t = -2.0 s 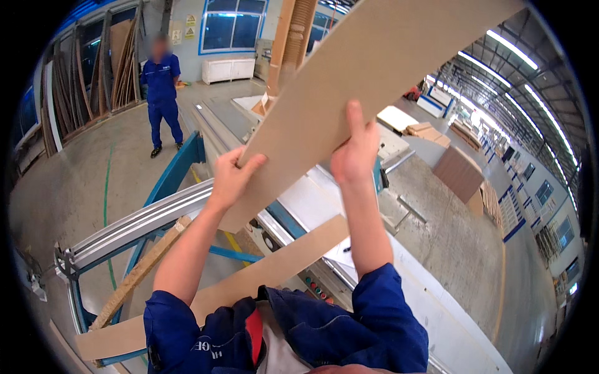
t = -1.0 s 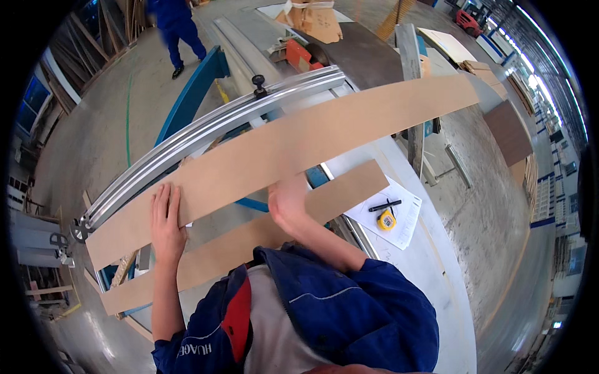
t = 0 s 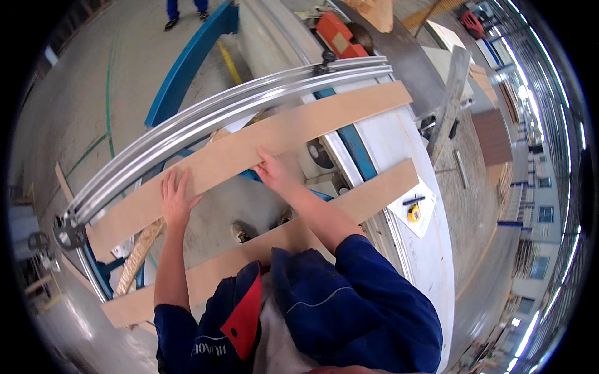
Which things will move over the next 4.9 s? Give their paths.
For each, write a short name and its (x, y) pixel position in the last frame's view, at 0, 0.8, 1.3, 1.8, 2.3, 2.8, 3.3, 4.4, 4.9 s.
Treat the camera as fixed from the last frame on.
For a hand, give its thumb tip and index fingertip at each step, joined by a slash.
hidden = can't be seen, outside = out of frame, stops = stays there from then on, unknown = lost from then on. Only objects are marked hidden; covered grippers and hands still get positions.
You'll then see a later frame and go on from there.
long tan MDF board strip: (241, 150) (239, 138) (255, 129) (278, 120) (272, 122) stops
left hand: (198, 199)/(187, 172) (189, 187)/(178, 162) (205, 181)/(196, 152) (232, 163)/(242, 114) (238, 160)/(246, 120) stops
right hand: (260, 148)/(255, 146) (247, 143)/(243, 152) (300, 139)/(301, 139) (289, 133)/(288, 136) (290, 131)/(289, 137) (310, 132)/(316, 128) (310, 129)/(319, 124) stops

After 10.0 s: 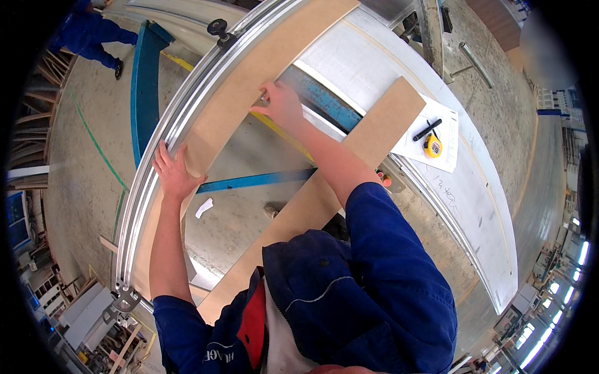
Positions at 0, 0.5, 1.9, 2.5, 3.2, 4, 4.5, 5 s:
long tan MDF board strip: (218, 125) (218, 125) (218, 124) (199, 146) (192, 187) (72, 354) hidden (167, 366)
left hand: (203, 178)/(184, 144) (202, 178)/(184, 144) (203, 178)/(184, 144) (213, 185)/(192, 161) (189, 216)/(164, 205) outside unknown
right hand: (252, 111)/(263, 92) (252, 111)/(263, 91) (252, 112)/(263, 91) (258, 107)/(266, 90) (255, 107)/(247, 107) unknown

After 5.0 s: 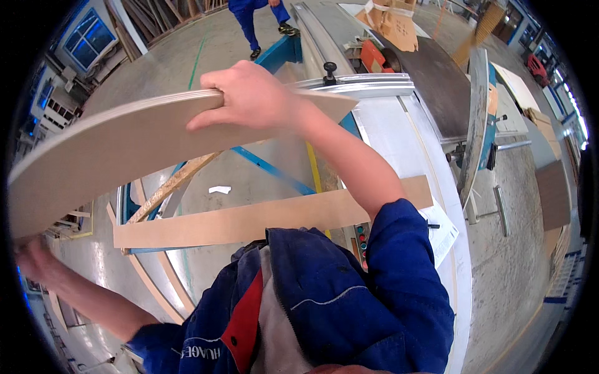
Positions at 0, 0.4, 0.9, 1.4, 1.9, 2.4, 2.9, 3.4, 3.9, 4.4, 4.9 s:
long tan MDF board strip: (145, 136) (183, 162) (221, 170) (256, 157) (269, 147) (237, 150) (222, 152) (209, 165) (190, 157) (188, 155) (190, 152)
dark metal fence flip stop: (117, 166) (117, 166) (117, 166) (117, 166) (117, 166) (117, 166) (117, 166) (115, 144) (123, 141) stops
right hand: (196, 129)/(225, 98) (279, 132)/(295, 118) (309, 172)/(303, 142) (322, 162)/(319, 142) (312, 154)/(309, 133) (318, 144)/(310, 124) (318, 146)/(315, 123) (255, 161)/(240, 138) (244, 156)/(230, 138) (244, 153)/(231, 135) (244, 150)/(231, 133)

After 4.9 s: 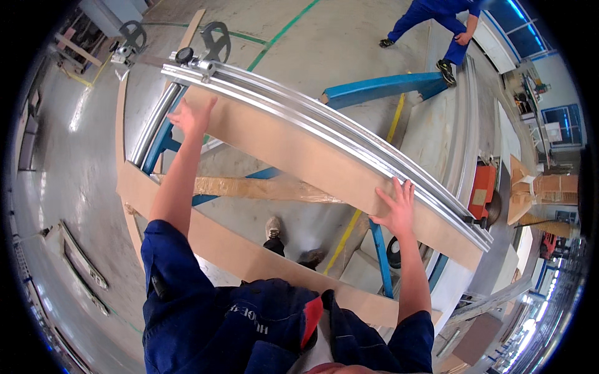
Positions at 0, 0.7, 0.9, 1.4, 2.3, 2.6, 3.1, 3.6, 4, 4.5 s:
long tan MDF board strip: (318, 164) (323, 167) (342, 178) (386, 200) (392, 207) (393, 207) (390, 207) (380, 199) (330, 178) (322, 175)
left hand: (215, 102)/(180, 100) (208, 139)/(248, 97) (209, 136)/(248, 99) (199, 124)/(235, 88) (201, 126)/(230, 90) (202, 125)/(230, 90) (192, 125)/(225, 89) (193, 136)/(225, 91) (200, 138)/(239, 95) (205, 136)/(243, 97)
right hand: (375, 218)/(380, 191) (374, 220)/(378, 191) (376, 229)/(385, 199) (452, 241)/(458, 249) (475, 230)/(469, 235) (471, 232)/(466, 243) (472, 232)/(465, 240) (465, 236)/(473, 233) (477, 234)/(472, 232) (479, 235)/(469, 237)

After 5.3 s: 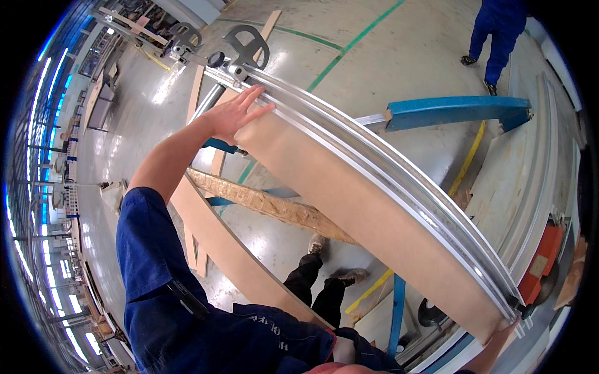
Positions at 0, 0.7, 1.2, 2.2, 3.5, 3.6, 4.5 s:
long tan MDF board strip: (354, 203) (354, 205) (352, 204) (354, 204) (355, 201) (357, 204) (389, 232)
left hand: (233, 142)/(274, 104) (235, 142)/(275, 105) (231, 141)/(274, 103) (232, 141)/(274, 103) (241, 152)/(218, 139) (246, 139)/(239, 140) (249, 133)/(252, 128)

